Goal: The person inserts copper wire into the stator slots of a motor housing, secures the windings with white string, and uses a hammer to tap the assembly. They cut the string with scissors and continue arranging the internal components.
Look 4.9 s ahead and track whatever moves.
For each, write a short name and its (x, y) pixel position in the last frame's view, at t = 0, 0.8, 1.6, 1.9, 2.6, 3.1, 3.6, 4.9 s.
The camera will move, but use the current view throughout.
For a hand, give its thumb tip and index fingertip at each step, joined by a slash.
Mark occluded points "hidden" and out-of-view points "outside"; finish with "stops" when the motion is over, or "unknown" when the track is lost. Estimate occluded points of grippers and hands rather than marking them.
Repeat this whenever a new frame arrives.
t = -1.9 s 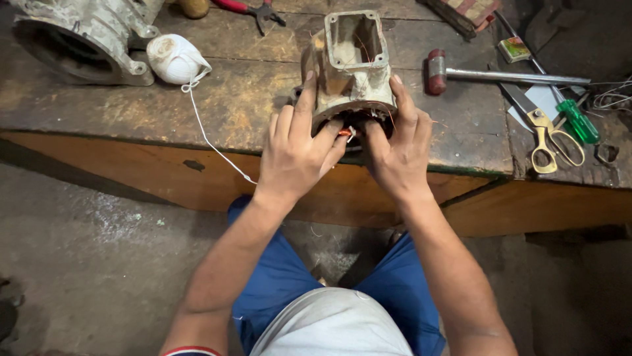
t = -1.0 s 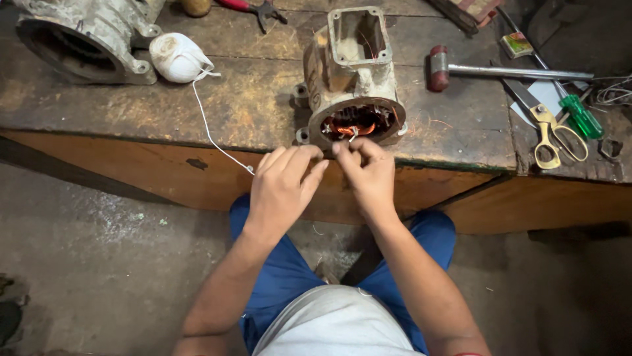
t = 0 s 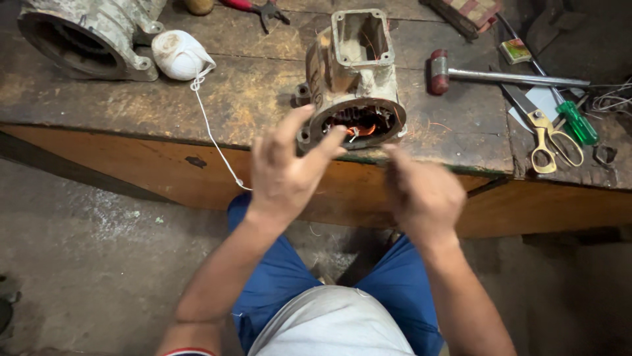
white string: (219, 153) (228, 156) (259, 182) (271, 167) (248, 150) (250, 148) (241, 156) (243, 168)
left hand: (335, 147)/(335, 126) (286, 224)/(309, 204) (386, 230)/(382, 220) (359, 176)/(353, 152) (344, 169)/(339, 143) (344, 174)/(340, 141) (342, 169)/(339, 143) (348, 183)/(347, 163)
right hand: (392, 157)/(392, 141) (396, 198)/(398, 178) (415, 234)/(411, 239) (414, 195)/(417, 181) (361, 124)/(358, 122) (363, 121)/(367, 115) (359, 126)/(364, 121) (375, 216)/(368, 217)

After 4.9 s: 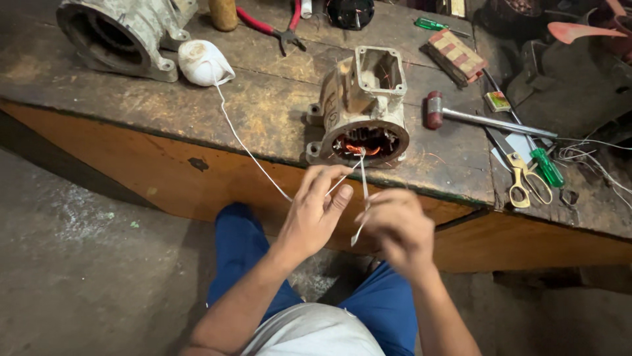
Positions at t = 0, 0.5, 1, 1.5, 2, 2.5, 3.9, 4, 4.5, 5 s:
white string: (259, 164) (264, 149) (261, 148) (261, 146) (260, 147) (270, 150) (276, 150) (277, 147) (277, 140) (278, 141)
left hand: (353, 187)/(351, 171) (349, 170)/(349, 156) (341, 173)/(344, 154) (343, 165)/(346, 157) (347, 159)/(348, 154) (370, 177)/(363, 172) (347, 183)/(349, 175) (352, 182)/(350, 175) (380, 135)/(363, 138) (368, 185)/(349, 186)
right hand: (373, 221)/(367, 220) (381, 146)/(384, 139) (378, 152)/(370, 142) (375, 153)/(366, 144) (377, 158)/(370, 143) (356, 189)/(363, 178) (375, 188)/(365, 181) (374, 194)/(363, 193) (382, 184)/(370, 196) (347, 226)/(350, 222)

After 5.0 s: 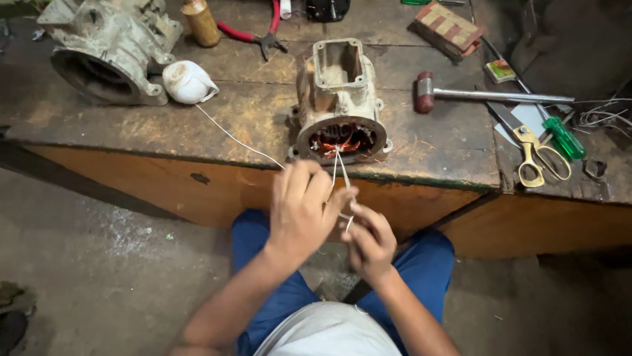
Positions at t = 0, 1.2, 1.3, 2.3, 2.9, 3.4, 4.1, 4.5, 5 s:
white string: (257, 152) (236, 153) (236, 152) (230, 147) (232, 139) (230, 143) (234, 140) (233, 145) (235, 146)
brass-handled scissors: (524, 137) (524, 137) (524, 137) (524, 137) (524, 137) (519, 153) (454, 249) (344, 227) (340, 205)
left hand: (348, 185)/(331, 188) (328, 172)/(318, 169) (329, 174)/(324, 172) (324, 173)/(308, 183) (322, 177)/(332, 157) (323, 177)/(317, 172) (324, 174)/(321, 168) (327, 169)/(323, 168) (321, 167)/(318, 164)
right hand: (341, 228)/(342, 223) (338, 180)/(351, 179) (340, 178)/(354, 176) (360, 179)/(351, 172) (354, 197)/(343, 187) (503, 192)/(515, 186) (434, 279)/(430, 272) (367, 251)/(348, 261) (348, 228)/(346, 246)

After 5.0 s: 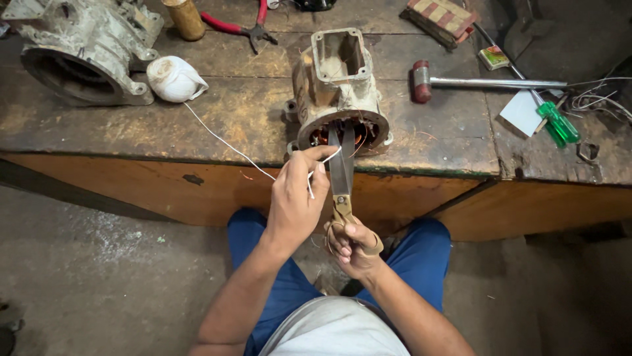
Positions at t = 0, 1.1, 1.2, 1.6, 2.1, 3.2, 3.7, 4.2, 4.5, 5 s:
brass-handled scissors: (342, 203) (444, 213) (501, 183) (509, 126) (517, 133) stops
red-faced hammer with steel handle: (469, 83) (469, 83) (469, 83) (469, 83) (474, 68) (370, 169) (394, 175) (358, 179) (353, 186) (347, 204)
left hand: (322, 164)/(318, 161) (231, 185)/(231, 183) (186, 177)/(182, 174) (191, 146)/(161, 130) (316, 145)/(292, 56) (295, 87)/(304, 73) (298, 91)/(304, 76) (296, 88)/(304, 74) stops
right hand: (349, 225)/(348, 243) (422, 249)/(431, 242) (494, 229)/(499, 214) (514, 103)/(511, 92) (499, 112)/(503, 104) (392, 206)/(397, 177) (373, 203)/(383, 178) (365, 206)/(374, 180) (363, 211)/(363, 191) (375, 204)/(346, 196)

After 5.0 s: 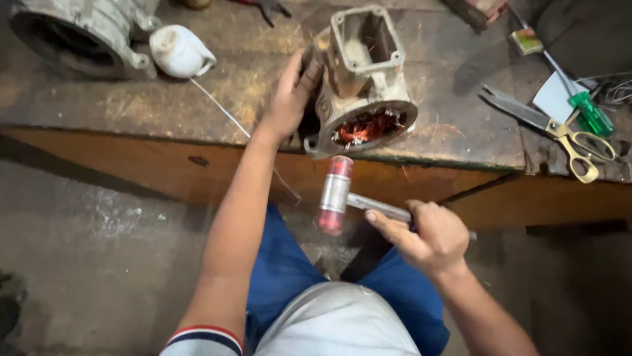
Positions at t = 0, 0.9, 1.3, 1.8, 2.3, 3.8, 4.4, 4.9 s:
small motor housing with copper windings: (361, 84) (362, 85) (362, 86) (367, 83) (364, 86) (376, 62) (374, 83) (362, 82)
red-faced hammer with steel handle: (370, 205) (385, 184) (401, 153) (426, 173) (420, 173) (449, 234) (419, 210) (422, 172)
left hand: (315, 70)/(319, 53) (318, 73)/(322, 61) (318, 74)/(322, 59) (319, 74)/(321, 55) (319, 68)/(316, 42) (438, 36)/(386, 1) (365, 82)/(339, 19) (297, 45)/(307, 69)
right hand: (399, 204)/(370, 196) (415, 190)/(390, 175) (425, 188)/(402, 169) (427, 197)/(432, 170) (418, 195)/(424, 166) (450, 265)/(466, 241) (432, 245)/(438, 217) (418, 203)/(427, 175)

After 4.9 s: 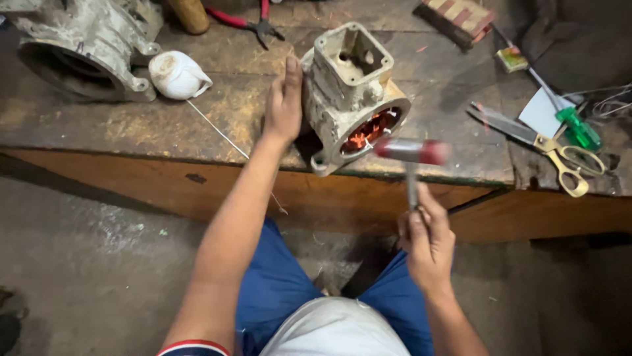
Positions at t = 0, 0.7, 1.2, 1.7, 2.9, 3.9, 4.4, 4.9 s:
red-faced hammer with steel handle: (411, 184) (384, 174) (374, 187) (400, 192) (468, 141) stops
left hand: (290, 65)/(302, 87) (294, 61)/(307, 79) (298, 61)/(321, 61) (299, 56)/(318, 52) (355, 153)/(346, 143) (354, 146)/(346, 132) (347, 154)/(319, 109) (320, 116)/(310, 83)
right hand: (405, 213)/(414, 186) (408, 206)/(389, 180) (398, 211)/(376, 195) (409, 212)/(399, 185) (390, 163)/(372, 140) (381, 158)/(371, 143) (401, 178)/(417, 161) (411, 180)/(429, 159)

